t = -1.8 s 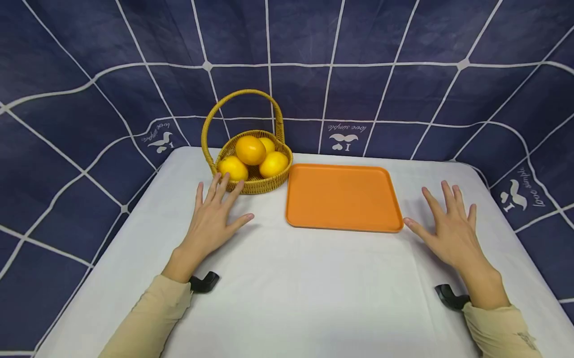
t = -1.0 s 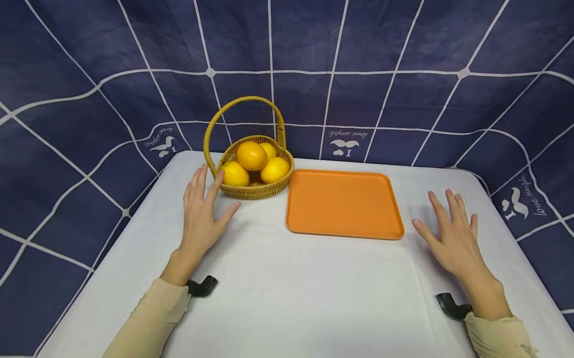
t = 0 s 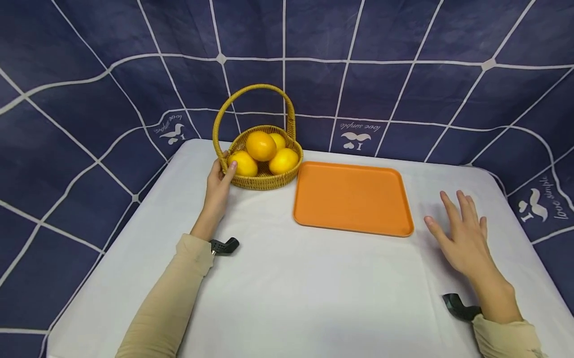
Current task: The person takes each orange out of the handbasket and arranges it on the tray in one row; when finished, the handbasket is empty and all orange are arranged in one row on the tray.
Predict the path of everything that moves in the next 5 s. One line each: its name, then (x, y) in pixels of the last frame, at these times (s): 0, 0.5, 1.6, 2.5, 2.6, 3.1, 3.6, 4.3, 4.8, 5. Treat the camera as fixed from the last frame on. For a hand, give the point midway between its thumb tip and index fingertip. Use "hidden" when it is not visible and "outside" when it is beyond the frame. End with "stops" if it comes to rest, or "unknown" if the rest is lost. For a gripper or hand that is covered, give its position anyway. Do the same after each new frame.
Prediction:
orange: (261, 146) (261, 146) (261, 146) (261, 146) (260, 147) (260, 147) (293, 141) (313, 163) (315, 163) (317, 167)

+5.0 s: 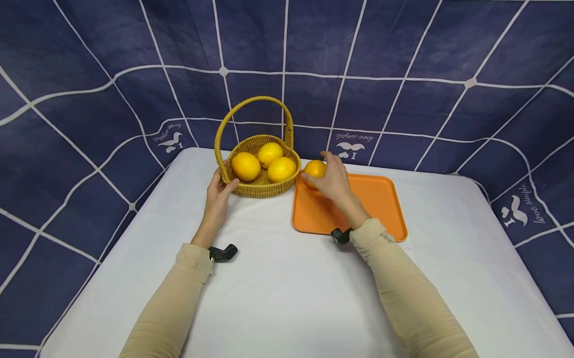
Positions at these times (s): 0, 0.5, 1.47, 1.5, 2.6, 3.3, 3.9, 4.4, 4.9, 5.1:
orange: (282, 170) (282, 170) (279, 169) (279, 169) (313, 153) (343, 175) stops
right hand: (309, 163) (291, 158) (270, 169) (270, 169) (306, 145) (334, 172) (329, 170) (318, 164) (290, 160) (273, 160)

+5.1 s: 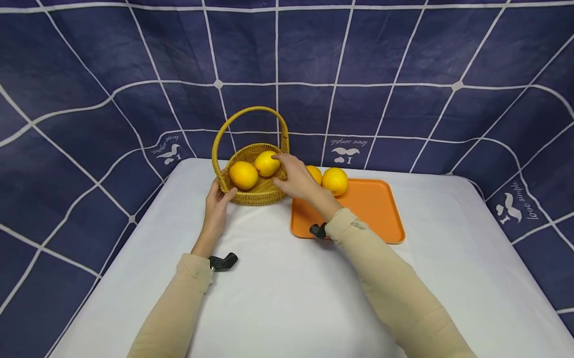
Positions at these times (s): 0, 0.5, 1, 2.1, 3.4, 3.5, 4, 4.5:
orange: (243, 175) (243, 175) (242, 176) (275, 166) (362, 182) stops
right hand: (269, 167) (243, 168) (232, 175) (266, 162) (360, 175) (358, 178) (363, 167) (352, 158)

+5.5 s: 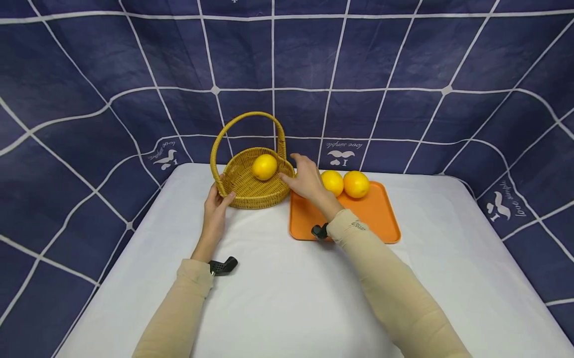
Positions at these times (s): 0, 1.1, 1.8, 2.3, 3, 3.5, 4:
orange: (265, 167) (264, 167) (264, 172) (275, 170) (340, 167) (386, 169) (382, 186)
right hand: (281, 163) (256, 164) (258, 169) (268, 167) (337, 163) (383, 168) (379, 182)

